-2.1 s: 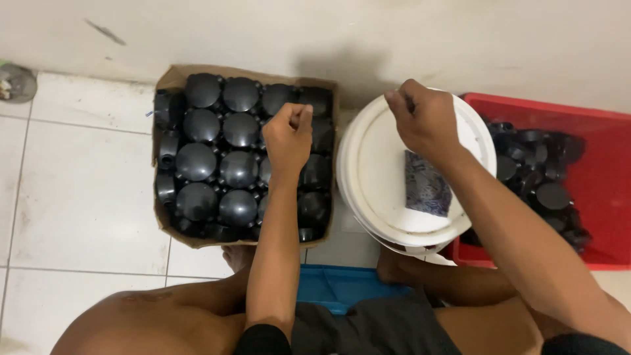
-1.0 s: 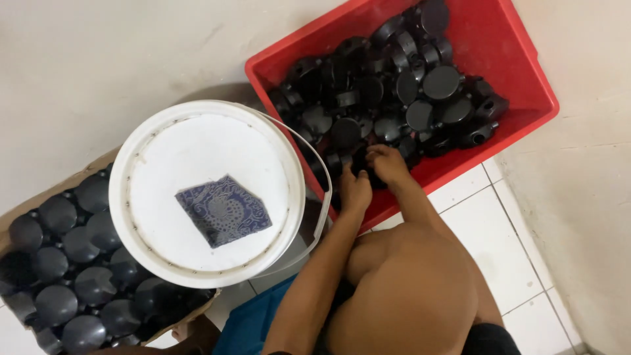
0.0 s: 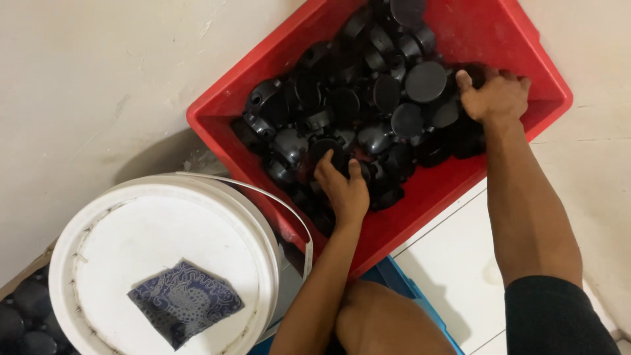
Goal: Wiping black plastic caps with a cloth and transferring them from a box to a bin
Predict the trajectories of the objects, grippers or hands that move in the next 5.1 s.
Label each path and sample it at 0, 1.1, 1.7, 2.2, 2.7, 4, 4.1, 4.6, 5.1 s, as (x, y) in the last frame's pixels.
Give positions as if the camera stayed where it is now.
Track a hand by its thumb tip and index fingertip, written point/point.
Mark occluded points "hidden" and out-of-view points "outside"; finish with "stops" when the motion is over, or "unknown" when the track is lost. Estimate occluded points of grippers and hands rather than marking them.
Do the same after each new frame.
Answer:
blue patterned cloth: (185, 303) (185, 303) (185, 303) (185, 303) (185, 303) (185, 303) (185, 303) (139, 273) (72, 338)
round black plastic cap: hidden hidden hidden (428, 76) (438, 74) (59, 353) (70, 348) (109, 335) (102, 335)
left hand: (352, 162)/(331, 151) (369, 119)/(350, 99) (356, 138)/(351, 124) (371, 128)/(370, 114) (367, 130)/(361, 116) outside outside/(1, 345) (138, 351)/(43, 323) (134, 344)/(43, 317)
right hand: (462, 70)/(482, 68) (378, 149)/(382, 108) (408, 130)/(402, 122) (432, 75)/(440, 82) (450, 78)/(456, 83) (172, 295)/(170, 262) (177, 309)/(166, 269) (171, 276)/(159, 264) outside

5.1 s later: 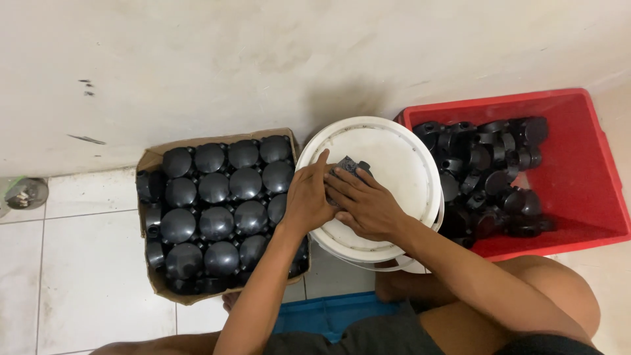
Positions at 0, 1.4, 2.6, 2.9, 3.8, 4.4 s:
blue patterned cloth: (347, 167) (351, 163) (377, 178) (372, 176) (391, 185) (375, 207)
round black plastic cap: (337, 181) (341, 177) (354, 181) (353, 182) (353, 173) (351, 178)
left hand: (341, 201)/(325, 149) (347, 200)/(332, 153) (352, 202)/(346, 161) (358, 203)/(343, 161) (357, 196)/(336, 159) (353, 193)/(336, 162)
right hand: (333, 215)/(323, 187) (337, 196)/(340, 161) (375, 177)/(374, 179) (368, 168)/(367, 181) (400, 168)/(391, 176) (366, 199)/(361, 193)

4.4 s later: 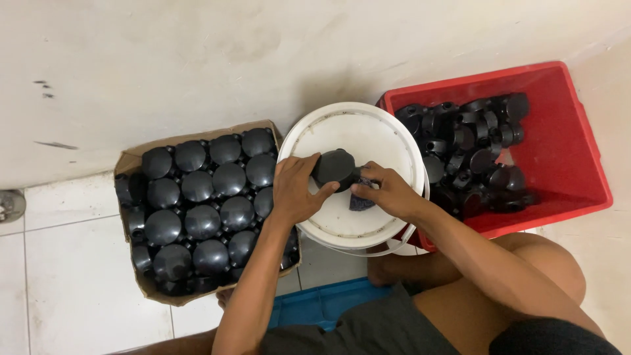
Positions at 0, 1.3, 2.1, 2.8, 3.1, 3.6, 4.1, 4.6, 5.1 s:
blue patterned cloth: (362, 196) (344, 146) (343, 148) (336, 148) (347, 172) (360, 154) (365, 159) (374, 136) (322, 160)
round black plastic cap: (335, 170) (324, 172) (324, 170) (320, 171) (333, 162) (332, 165) (339, 169) (334, 166) (325, 177)
left hand: (338, 185)/(319, 155) (335, 176)/(318, 165) (333, 175)/(321, 161) (333, 176)/(320, 157) (329, 179)/(319, 155) (329, 179)/(323, 156) (333, 180)/(331, 156) (331, 179)/(328, 155) (328, 184)/(324, 163)
right hand: (352, 189)/(347, 183) (329, 197)/(331, 158) (327, 199)/(322, 165) (321, 199)/(321, 165) (353, 174)/(347, 154) (355, 166)/(350, 159) (355, 178)/(352, 174) (374, 147)/(370, 145) (316, 192)/(327, 147)

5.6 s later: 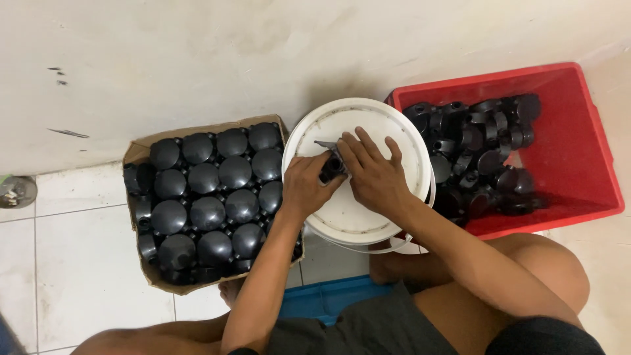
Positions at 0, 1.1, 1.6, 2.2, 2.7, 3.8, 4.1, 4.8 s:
blue patterned cloth: (331, 151) (348, 153) (358, 162) (326, 144) (336, 152) (344, 153) (357, 134) (342, 156)
round black plastic cap: (332, 168) (329, 161) (334, 159) (325, 171) (322, 163) (340, 166) (345, 167) (342, 175)
left hand: (342, 174)/(333, 156) (333, 169)/(330, 146) (337, 171)/(328, 147) (342, 172)/(328, 160) (343, 175)/(326, 133) (354, 177)/(334, 135) (365, 193)/(346, 135) (357, 183)/(346, 149)
right hand: (358, 168)/(339, 142) (352, 168)/(348, 152) (358, 166)/(357, 164) (325, 180)/(326, 145) (348, 186)/(336, 161) (344, 209)/(339, 163) (365, 170)/(361, 138) (346, 186)/(348, 159)

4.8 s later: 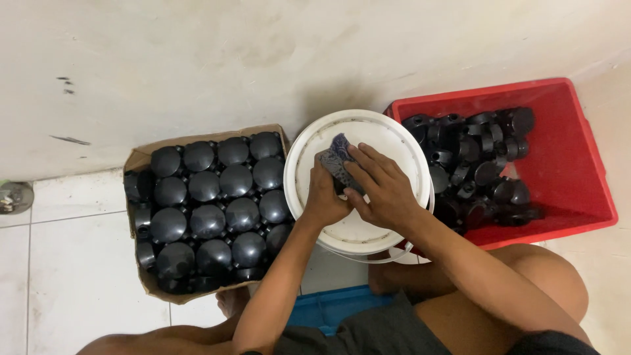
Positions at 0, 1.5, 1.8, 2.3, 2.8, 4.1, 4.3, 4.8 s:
blue patterned cloth: (338, 161) (373, 162) (350, 155) (345, 161) (358, 153) stops
round black plastic cap: (337, 179) (347, 176) (337, 175) (333, 174) (335, 177) (262, 152) (214, 172) (190, 177)
left hand: (352, 187)/(342, 154) (347, 201)/(350, 146) (354, 202)/(342, 147) (313, 153)/(354, 155) (310, 156)/(346, 154) (243, 164)/(245, 162) (184, 173)/(172, 152) (181, 189)/(174, 185)
right hand: (342, 190)/(344, 164) (376, 166)/(377, 171) (346, 192)/(346, 159) (333, 201)/(340, 170) (349, 192)/(355, 162) (263, 158)/(255, 126) (215, 169)/(218, 149) (184, 172)/(178, 157)

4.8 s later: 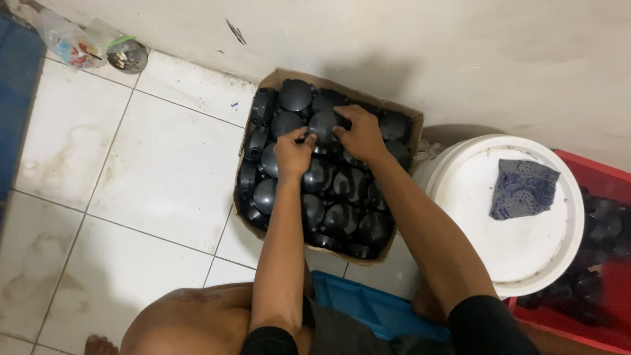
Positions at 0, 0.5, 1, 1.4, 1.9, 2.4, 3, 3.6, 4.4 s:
round black plastic cap: (326, 129) (323, 134) (323, 136) (325, 135) (328, 143) stops
round black plastic cap: hidden hidden hidden hidden hidden hidden hidden (541, 294) outside
left hand: (312, 135)/(304, 128) (315, 141)/(303, 134) (299, 131)/(301, 120) (308, 138)/(306, 125) (348, 120)/(352, 135) (547, 192)/(543, 190) (614, 299)/(604, 283) (579, 313)/(572, 289) outside
right hand: (335, 124)/(335, 106) (330, 130)/(328, 114) (334, 137)/(331, 121) (343, 130)/(337, 116) (418, 106)/(419, 121) (617, 204)/(617, 205) (609, 295)/(604, 290) (565, 294)/(556, 291) outside

